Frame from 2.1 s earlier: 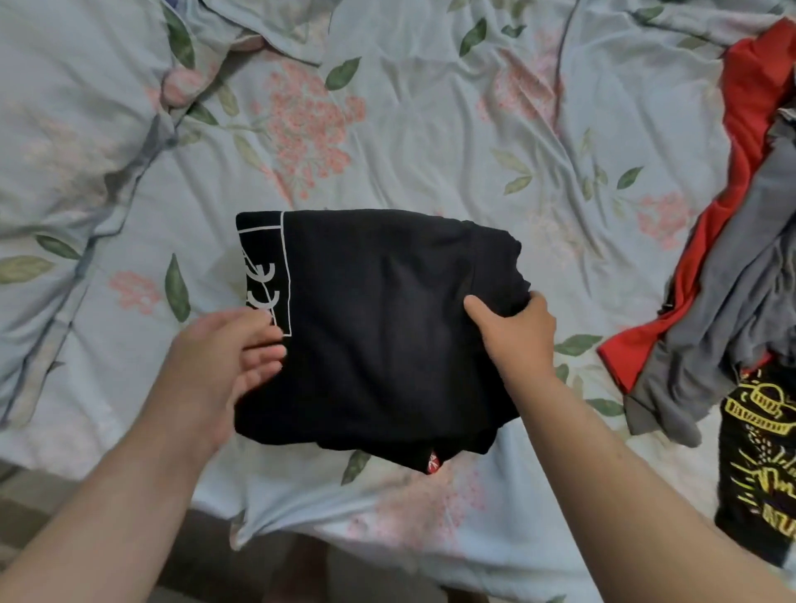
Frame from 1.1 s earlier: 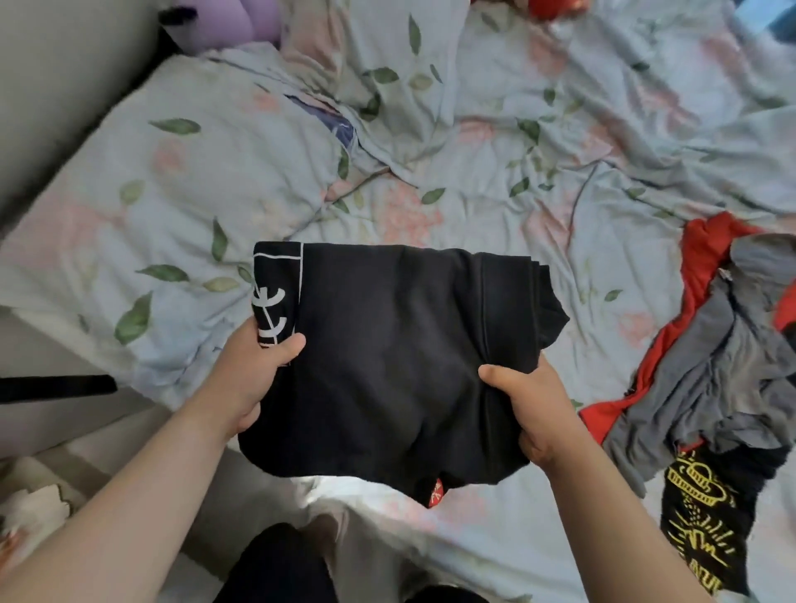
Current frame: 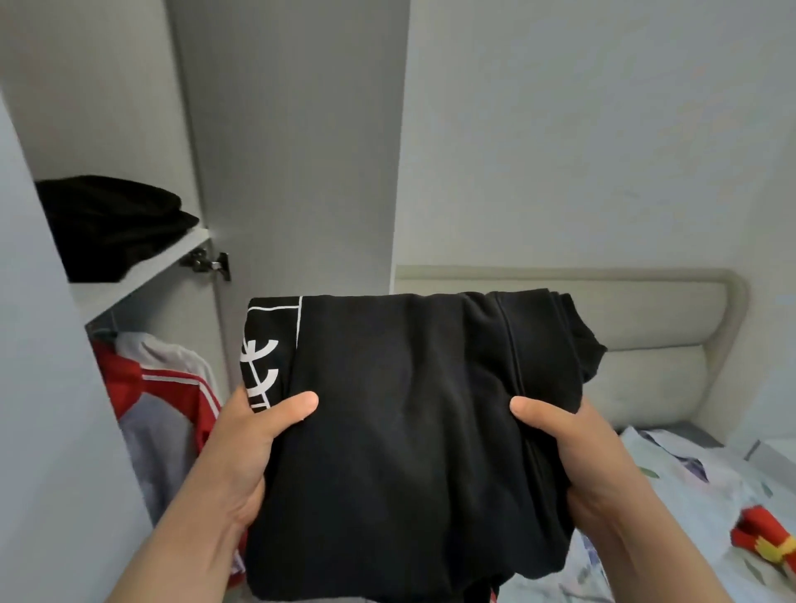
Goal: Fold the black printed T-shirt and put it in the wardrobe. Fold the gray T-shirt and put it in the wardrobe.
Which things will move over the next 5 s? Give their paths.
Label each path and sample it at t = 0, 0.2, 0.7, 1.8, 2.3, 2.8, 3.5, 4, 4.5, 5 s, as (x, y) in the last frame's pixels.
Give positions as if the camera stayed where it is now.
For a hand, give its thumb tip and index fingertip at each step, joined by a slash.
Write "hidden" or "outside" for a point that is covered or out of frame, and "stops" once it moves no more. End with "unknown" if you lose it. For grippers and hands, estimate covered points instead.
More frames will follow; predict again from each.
black T-shirt with white print: (413, 445) (350, 369) (275, 239) (61, 183) (80, 188) (86, 188) (81, 183) (70, 194) (70, 194) hidden
left hand: (323, 410)/(320, 373) (274, 356)/(264, 321) (217, 238)/(172, 214) outside (139, 173)/(44, 149) (111, 167)/outside (125, 198)/(25, 158) (211, 229)/(204, 205) (313, 320)/(310, 296) (472, 359)/(480, 348)
right hand: (506, 405)/(504, 378) (445, 348)/(447, 322) (346, 222)/(346, 204) (103, 154)/(107, 154) (44, 164)/(42, 165) (71, 144)/(67, 165) (120, 180)/(109, 171) (224, 234)/(219, 218) (350, 313)/(347, 293) (490, 366)/(491, 348)

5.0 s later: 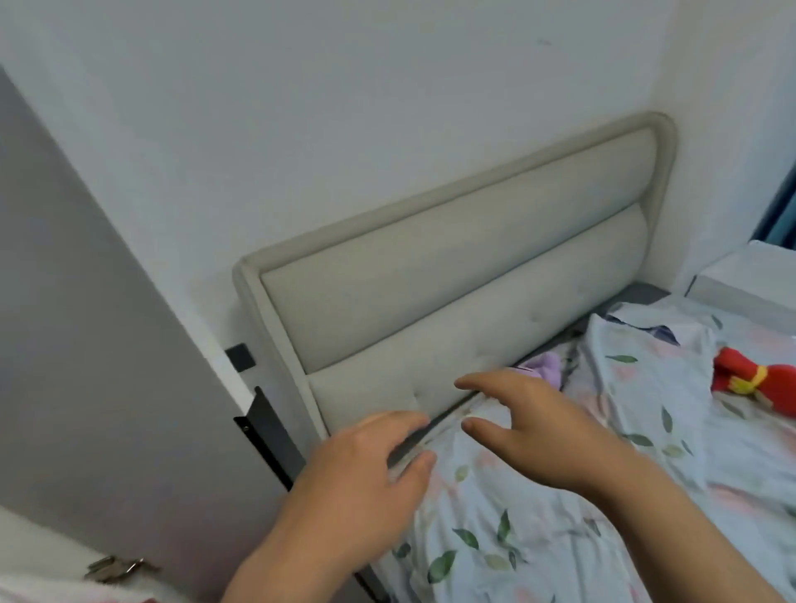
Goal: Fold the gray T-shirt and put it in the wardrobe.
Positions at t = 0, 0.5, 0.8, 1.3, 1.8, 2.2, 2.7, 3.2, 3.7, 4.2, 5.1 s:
left hand: (434, 442)/(441, 405) (487, 435)/(488, 404) (543, 493)/(558, 461) outside outside outside outside outside outside unknown
right hand: (464, 413)/(452, 371) (592, 440)/(585, 405) (683, 554)/(690, 510) outside unknown

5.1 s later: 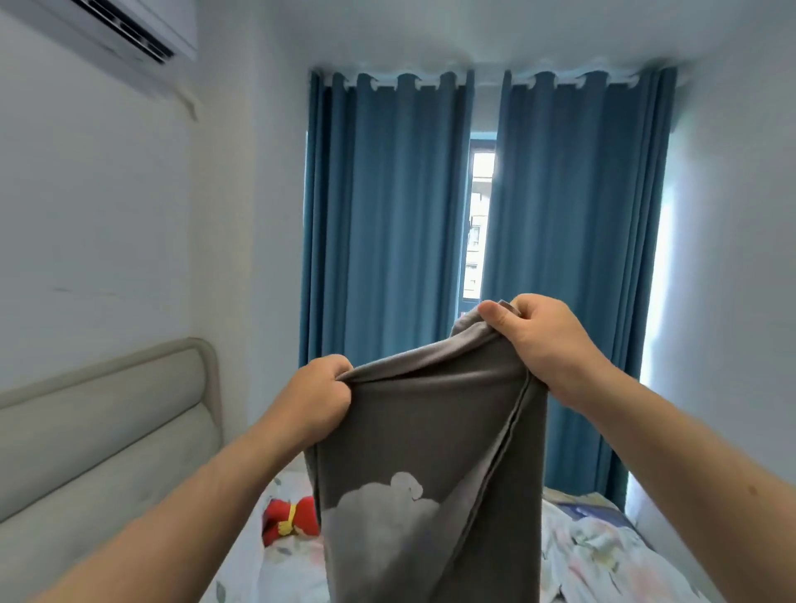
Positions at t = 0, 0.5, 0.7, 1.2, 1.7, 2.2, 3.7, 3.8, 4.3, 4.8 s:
gray T-shirt with bear print: (429, 479) (466, 418) (465, 398) (421, 406) (433, 389) (402, 401) outside outside outside outside
left hand: (333, 395)/(347, 397) (500, 314)/(493, 316) (477, 294)/(493, 299) (459, 238)/(459, 242) (408, 186)/(420, 196) (447, 276)/(451, 260) outside outside outside outside
right hand: (481, 297)/(513, 327) (464, 187)/(474, 220) (464, 212)/(468, 241) (452, 349)/(469, 336) (516, 279)/(520, 301) (464, 252)/(457, 274) (115, 503)/(103, 507) (109, 539)/(99, 546) outside outside

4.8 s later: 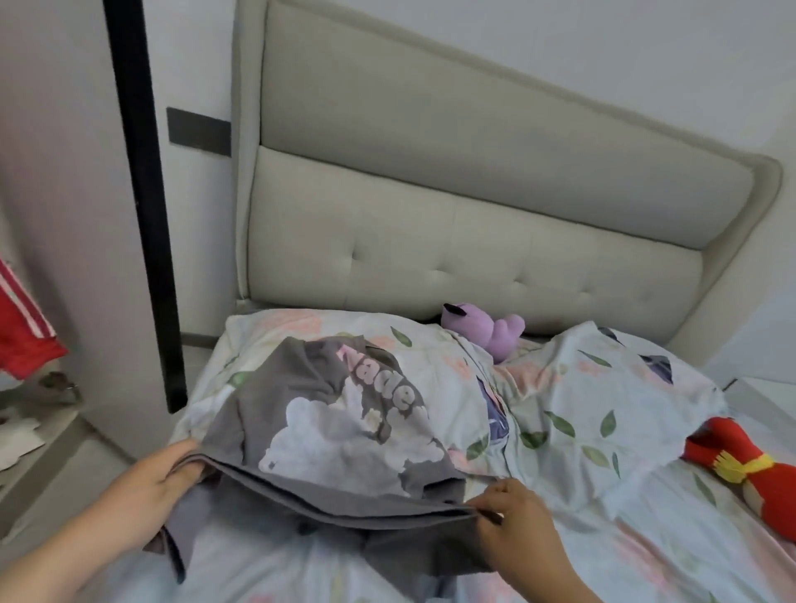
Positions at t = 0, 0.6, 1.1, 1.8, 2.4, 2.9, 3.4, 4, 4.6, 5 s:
gray T-shirt with bear print: (336, 454) (371, 429) (389, 346) (382, 302) (357, 417) (340, 501) (340, 501) (342, 509) (350, 478) (345, 486)
left hand: (197, 469)/(219, 463) (217, 438)/(230, 475) (288, 160)/(297, 150) (249, 187)/(238, 147) unknown
right hand: (474, 526)/(453, 517) (727, 453)/(723, 457) (627, 223)/(626, 225) (727, 271)/(720, 271) unknown

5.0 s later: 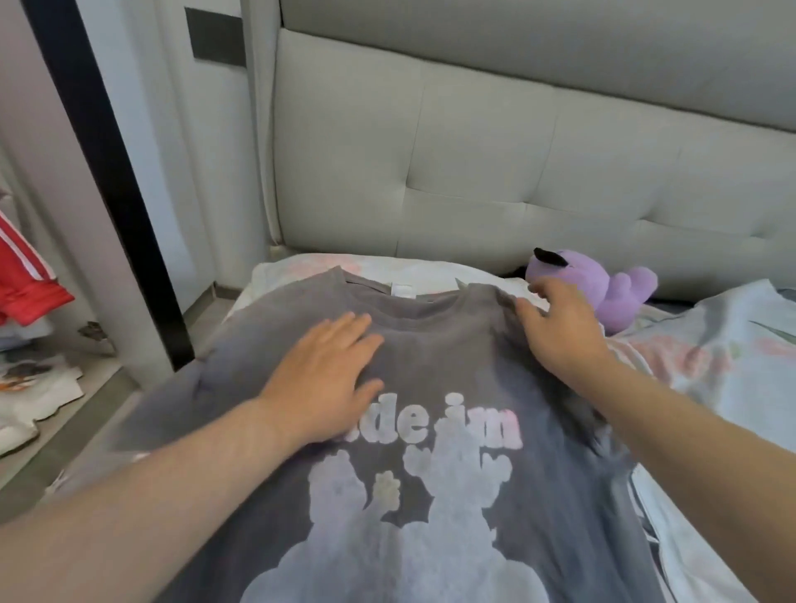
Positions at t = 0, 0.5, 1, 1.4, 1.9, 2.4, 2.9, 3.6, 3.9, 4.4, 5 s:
gray T-shirt with bear print: (392, 479) (381, 462) (371, 454) (388, 444) (407, 438) (393, 438) (392, 433) (378, 413) (373, 419) (375, 420) (350, 456)
left hand: (385, 372)/(384, 318) (407, 436)/(388, 375) (489, 376)/(484, 353) (591, 368)/(583, 366) (646, 361)/(659, 360) (587, 364)/(591, 359) (583, 345)/(596, 355) (628, 453)/(591, 384) (607, 435)/(589, 381) (619, 432)/(620, 377) (533, 516)/(494, 440)
right hand: (526, 301)/(536, 289) (623, 408)/(594, 409) (640, 433)/(650, 431) (727, 451)/(728, 445) (726, 439)/(748, 428) (708, 438)/(694, 442) (729, 442)/(725, 438) (646, 442)/(635, 411) (678, 456)/(682, 400) (713, 456)/(685, 396) (671, 456)/(673, 401)

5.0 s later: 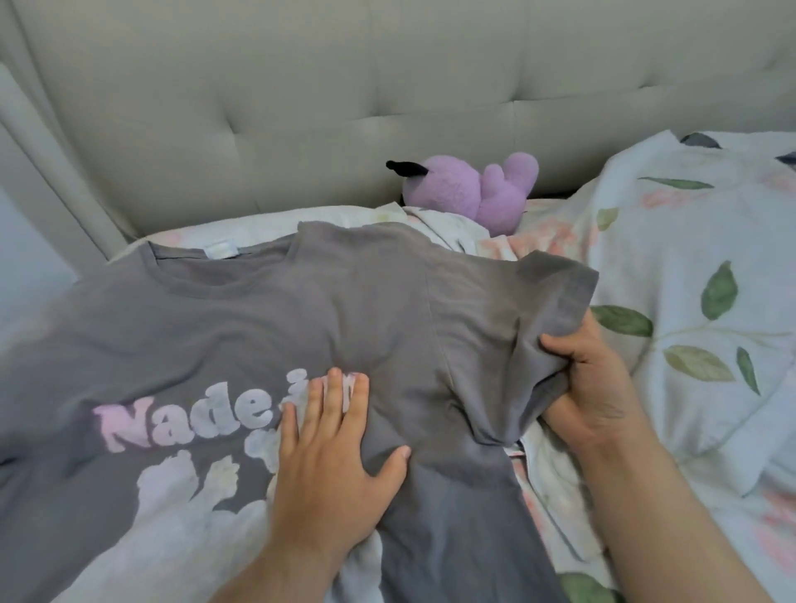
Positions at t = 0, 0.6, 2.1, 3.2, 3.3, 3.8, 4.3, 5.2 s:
gray T-shirt with bear print: (267, 441) (203, 460) (181, 459) (146, 437) (167, 424) (135, 425) (183, 445) (200, 427)
left hand: (401, 455)/(359, 383) (254, 468)/(270, 397) (54, 419)/outside outside outside outside outside (135, 384)/(102, 325)
right hand: (535, 347)/(536, 285) (308, 379)/(330, 310) (84, 459)/(100, 419) (77, 310)/(72, 289) (121, 249)/(142, 228) (92, 270)/(121, 227) (216, 467)/(216, 401) (219, 462)/(217, 400)

